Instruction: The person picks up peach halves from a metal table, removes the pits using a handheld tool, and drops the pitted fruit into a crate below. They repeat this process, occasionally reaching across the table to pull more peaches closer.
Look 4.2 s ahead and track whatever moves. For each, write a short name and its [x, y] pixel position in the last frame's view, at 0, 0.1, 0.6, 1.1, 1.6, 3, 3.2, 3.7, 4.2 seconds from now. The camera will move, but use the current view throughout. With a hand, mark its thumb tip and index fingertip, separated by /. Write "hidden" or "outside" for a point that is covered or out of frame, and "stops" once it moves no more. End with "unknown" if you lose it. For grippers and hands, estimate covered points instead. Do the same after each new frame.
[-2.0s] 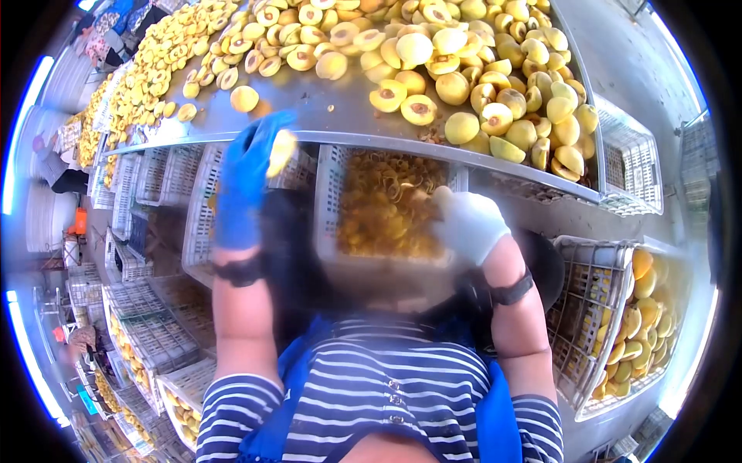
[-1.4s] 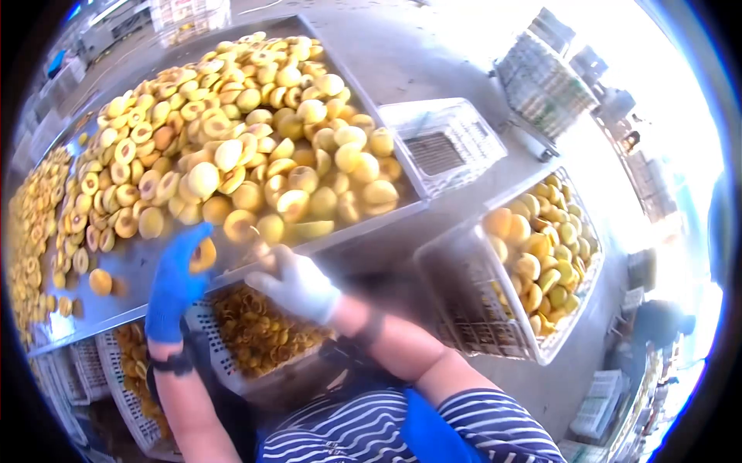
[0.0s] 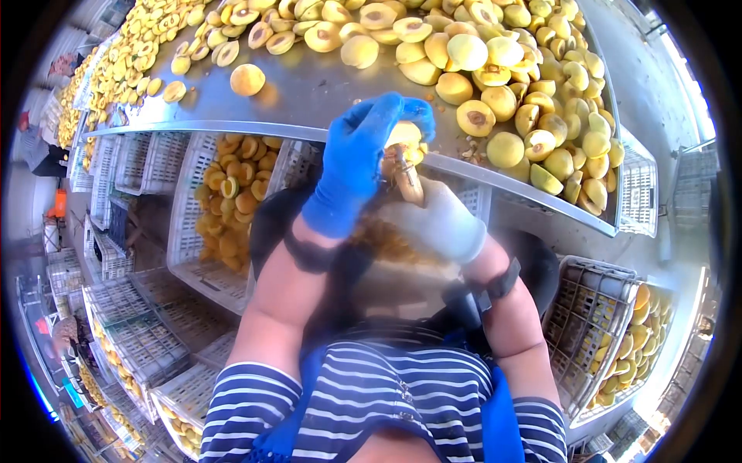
wooden-handled pitting tool: [407, 179] [406, 177] [413, 202] [471, 184] [522, 169] [410, 182] [405, 200] [448, 191] [484, 183]
yellow peach half: [405, 141] [399, 137] [420, 169] hidden hidden hidden hidden hidden hidden
yellow peach half: [475, 117] [475, 117] [475, 117] [475, 117] [485, 171] [416, 147] [417, 174] hidden hidden
yellow peach half: [453, 88] [453, 88] [453, 88] [453, 88] [453, 88] [453, 88] [453, 88] [453, 88] [436, 102]
left hand: [385, 90]/[417, 106] [392, 94]/[422, 107] [419, 136]/[447, 131] [456, 125]/[447, 81] [490, 187]/[500, 125] [421, 109]/[431, 119] [436, 139]/[449, 149] [452, 108]/[444, 74] [455, 96]/[446, 91]
right hand: [385, 203]/[388, 198] [385, 205]/[385, 203] [410, 237]/[405, 239] [461, 245]/[466, 236] [498, 185]/[494, 168] [387, 206]/[388, 200] [397, 227]/[394, 226] [465, 237]/[464, 237] [467, 202]/[487, 190]

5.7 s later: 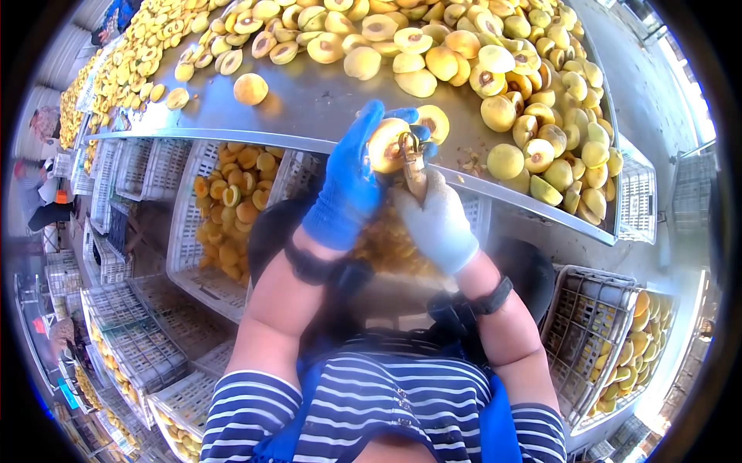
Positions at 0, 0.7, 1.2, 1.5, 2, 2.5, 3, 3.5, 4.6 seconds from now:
wooden-handled pitting tool: [414, 168] [403, 186] [408, 194] [411, 197] [410, 207] [415, 219] [454, 224] [504, 167] [416, 186]
yellow peach half: [390, 145] [401, 148] [416, 159] [418, 160] [428, 175] [409, 174] hidden hidden hidden
yellow peach half: [430, 124] [430, 124] [430, 124] [430, 124] [430, 124] [430, 124] [430, 124] [446, 164] [408, 150]
left hand: [369, 116]/[407, 103] [392, 113]/[407, 112] [416, 119]/[423, 126] [415, 122]/[424, 126] [431, 139]/[437, 138] [414, 130]/[436, 152] [427, 138]/[417, 92] [439, 151]/[436, 122] [378, 112]/[409, 120]
right hand: [394, 188]/[411, 183] [383, 209]/[386, 205] [395, 218]/[398, 207] [396, 222]/[397, 213] [390, 232]/[388, 226] [400, 260]/[398, 256] [447, 253]/[457, 233] [466, 183]/[472, 170] [400, 201]/[415, 190]

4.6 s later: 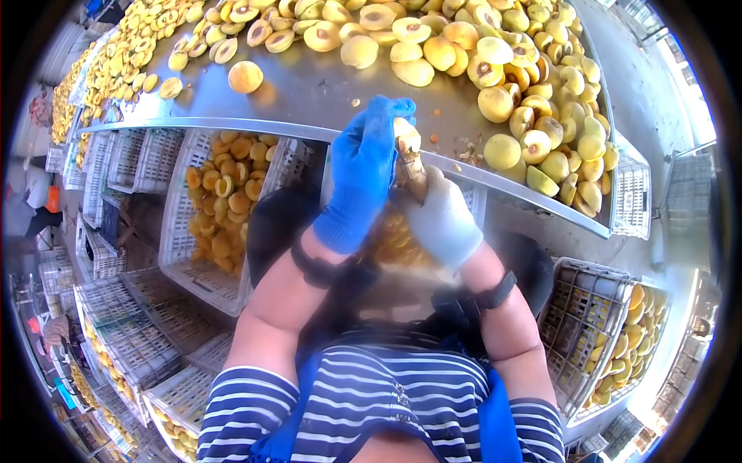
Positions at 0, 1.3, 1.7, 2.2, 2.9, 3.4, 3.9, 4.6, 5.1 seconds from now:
wooden-handled pitting tool: [414, 174] [408, 213] [416, 227] [463, 208] [420, 174] [401, 163] [397, 186] [447, 210] [435, 172]
yellow peach half: [406, 138] [430, 185] [269, 151] hidden hidden hidden hidden hidden hidden
yellow peach half: [413, 72] [413, 72] [413, 72] [403, 86] [377, 125] [397, 128] [417, 156] hidden hidden
yellow peach half: [359, 51] [359, 51] [359, 51] [359, 51] [359, 51] [359, 51] [359, 51] [371, 45] [385, 109]
left hand: [378, 98]/[409, 107] [429, 137]/[451, 152] [251, 134]/[265, 118] [433, 80]/[424, 70] [366, 99]/[375, 71] [371, 86]/[406, 99] [414, 103]/[437, 122] [388, 49]/[371, 22] [412, 130]/[407, 79]
right hand: [397, 188]/[412, 178] [386, 241]/[387, 227] [414, 256]/[424, 239] [451, 231]/[466, 220] [394, 196]/[406, 170] [384, 183]/[400, 171] [381, 217]/[382, 216] [431, 230]/[442, 218] [414, 194]/[434, 167]

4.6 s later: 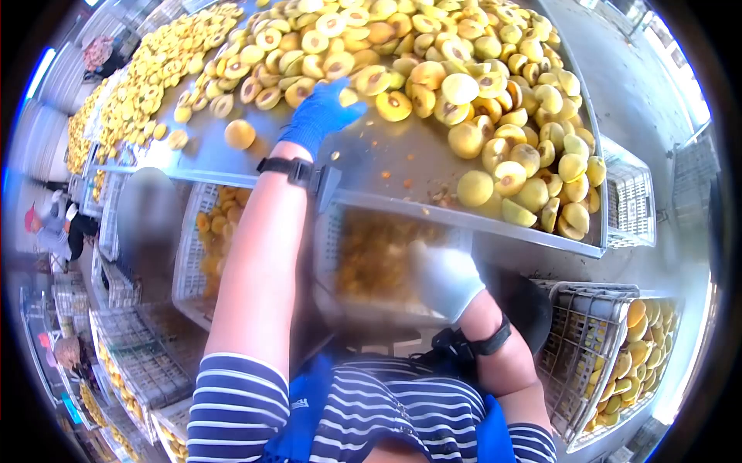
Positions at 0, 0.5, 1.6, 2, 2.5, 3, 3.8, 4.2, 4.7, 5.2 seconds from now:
wooden-handled pitting tool: [419, 251] [393, 220] [375, 209] [365, 227] [387, 266] [484, 195] [476, 187] [439, 192] [400, 209] [380, 225]
yellow peach half: [347, 97] [345, 168] [356, 185] [363, 192] [277, 206] hidden hidden hidden hidden hidden
yellow peach half: [300, 93] [300, 93] [300, 93] [300, 93] [300, 93] hidden hidden [403, 202] [385, 185] [384, 189]
left hand: [358, 102]/[342, 77] [357, 189]/[356, 140] [328, 169]/[360, 143] [332, 154]/[364, 159] [255, 185]/[267, 164] [341, 104]/[336, 88] [348, 115]/[348, 104] [400, 240]/[411, 171] [375, 170]/[391, 150] [354, 152]/[384, 162]
right hand: [403, 271]/[415, 259] [374, 242]/[395, 215] [366, 223]/[379, 210] [346, 255]/[350, 252] [385, 292]/[399, 274] [452, 206]/[459, 208] [445, 200]/[447, 197] [410, 210]/[408, 198] [386, 225]/[407, 213] [361, 249]/[361, 236]

